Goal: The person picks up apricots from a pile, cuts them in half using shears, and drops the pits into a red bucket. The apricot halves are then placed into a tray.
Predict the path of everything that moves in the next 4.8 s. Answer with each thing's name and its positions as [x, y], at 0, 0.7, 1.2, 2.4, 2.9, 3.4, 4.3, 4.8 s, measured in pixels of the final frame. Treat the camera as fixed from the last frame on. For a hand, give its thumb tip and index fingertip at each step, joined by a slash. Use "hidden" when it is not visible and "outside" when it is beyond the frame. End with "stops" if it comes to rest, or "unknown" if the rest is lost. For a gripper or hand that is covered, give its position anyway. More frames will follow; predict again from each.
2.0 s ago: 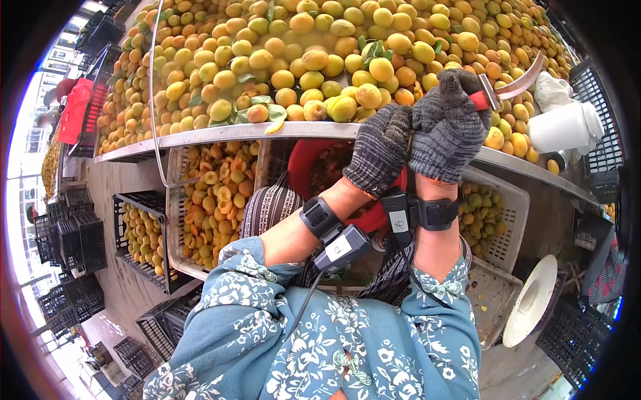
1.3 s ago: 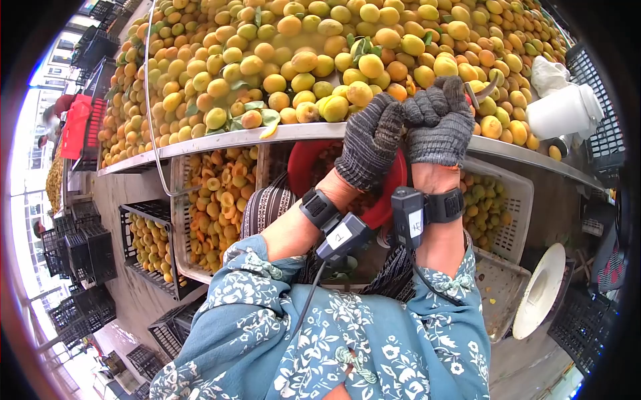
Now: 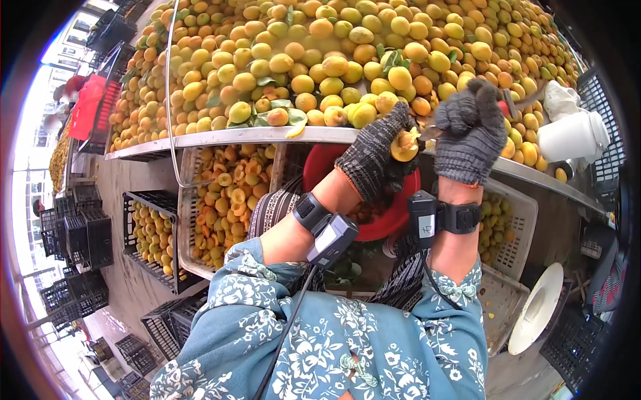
curved knife with red handle: [513, 104] [468, 105] [509, 103] [444, 89] [382, 113] [378, 111] [368, 107] [374, 101]
yellow-orange apricot: [404, 146] [377, 121] [260, 153] hidden hidden hidden hidden hidden
yellow apricot: hidden hidden hidden [374, 72] [342, 76] [352, 82] [360, 92] [364, 88]
left hand: [399, 112]/[411, 131] [377, 103]/[383, 99] [261, 124]/[268, 124] [364, 74]/[373, 52] [340, 79]/[351, 55] [341, 81]/[363, 61] [348, 79]/[365, 79] [363, 75]/[369, 73]
right hand: [488, 89]/[471, 84] [424, 122]/[427, 109] [478, 98]/[477, 99] [446, 97]/[434, 94] [384, 126]/[376, 119] [374, 126]/[377, 113] [362, 117]/[364, 104] [372, 116]/[371, 110]

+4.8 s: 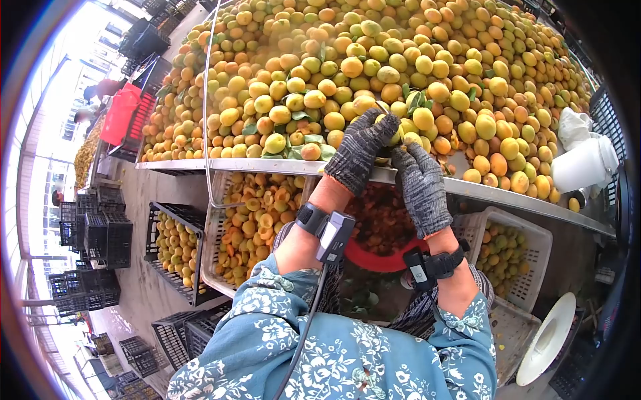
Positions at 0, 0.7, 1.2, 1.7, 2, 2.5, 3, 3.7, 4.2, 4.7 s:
curved knife with red handle: [399, 143] [399, 144] [408, 142] [408, 145] [402, 145] [403, 145] [403, 143] [400, 130] [405, 138] [461, 131]
left hand: [390, 120]/[395, 116] [379, 112]/[396, 117] [389, 117]/[398, 118] [388, 131]/[394, 115] [388, 133]/[397, 115] [395, 138]/[403, 118] [405, 148]/[398, 131] [403, 146]/[403, 127] [403, 154]/[410, 129] [380, 108]/[392, 121]
right hand: [396, 157]/[396, 151] [393, 155]/[391, 148] [407, 159]/[403, 149] [406, 159]/[414, 147] [401, 157]/[407, 145] [406, 160]/[412, 146] [405, 175]/[400, 157] [407, 168]/[403, 151] [402, 189]/[403, 160] [442, 142]/[440, 139]

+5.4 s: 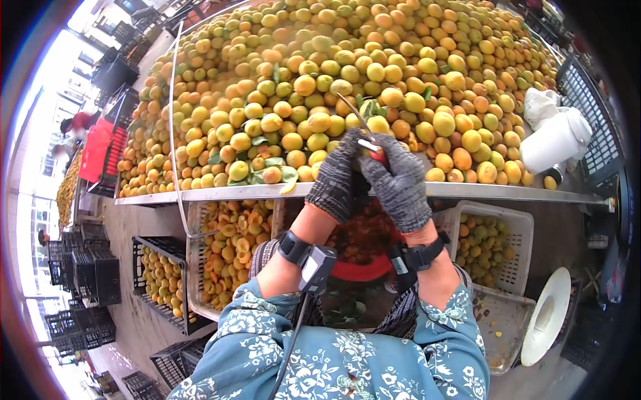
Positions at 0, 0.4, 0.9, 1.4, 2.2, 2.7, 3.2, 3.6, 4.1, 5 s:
curved knife with red handle: [369, 140] [366, 135] [384, 127] [467, 112] [420, 110] [387, 123] [352, 154] [355, 146] [362, 146] [363, 152]
yellow-green apricot: hidden hidden hidden hidden [390, 131] [340, 131] [326, 132] [333, 136] [345, 137] [343, 136]
left hand: [351, 131]/[370, 137] [369, 153]/[362, 142] [370, 152]/[362, 134] [368, 144]/[363, 124] [358, 131]/[367, 115] [343, 132]/[346, 110] [338, 134]/[334, 114] [345, 137]/[342, 121] [338, 128]/[349, 122] [322, 120]/[340, 121]
right hand: [366, 160]/[369, 141] [358, 149]/[364, 133] [373, 142]/[379, 138] [445, 122]/[457, 117] [412, 136]/[391, 115] [383, 134]/[381, 133] [350, 167]/[353, 158] [351, 161]/[354, 151] [356, 161]/[358, 154] [356, 168]/[361, 157]

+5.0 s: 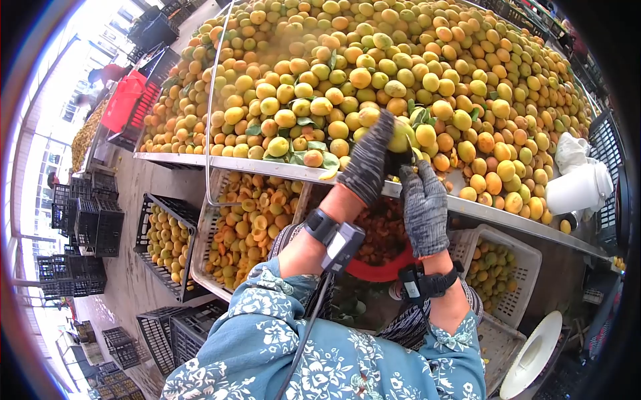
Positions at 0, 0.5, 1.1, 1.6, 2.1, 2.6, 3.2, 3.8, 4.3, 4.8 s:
yellow-green apricot: [400, 137] [404, 139] [407, 143] [406, 139] [391, 129] [410, 144] [408, 143] [404, 138] [412, 144] [404, 146]
left hand: [384, 116]/[398, 121] [406, 135]/[412, 132] [421, 145]/[415, 136] [414, 140]/[412, 128] [393, 117]/[394, 117] [398, 121]/[411, 126] [415, 145]/[414, 135] [391, 113]/[406, 120] [403, 123]/[416, 130] [399, 126]/[409, 127]

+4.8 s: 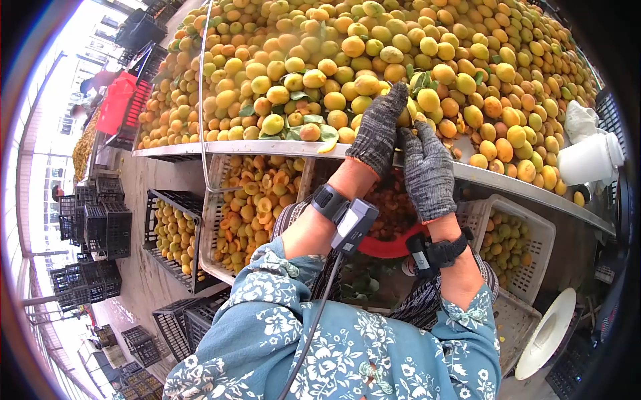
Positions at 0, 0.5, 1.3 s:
left hand: [397, 89]/[409, 90] [396, 94]/[410, 98] [408, 98]/[411, 92]
right hand: [406, 135]/[415, 123] [405, 146]/[399, 129] [412, 134]/[416, 125]

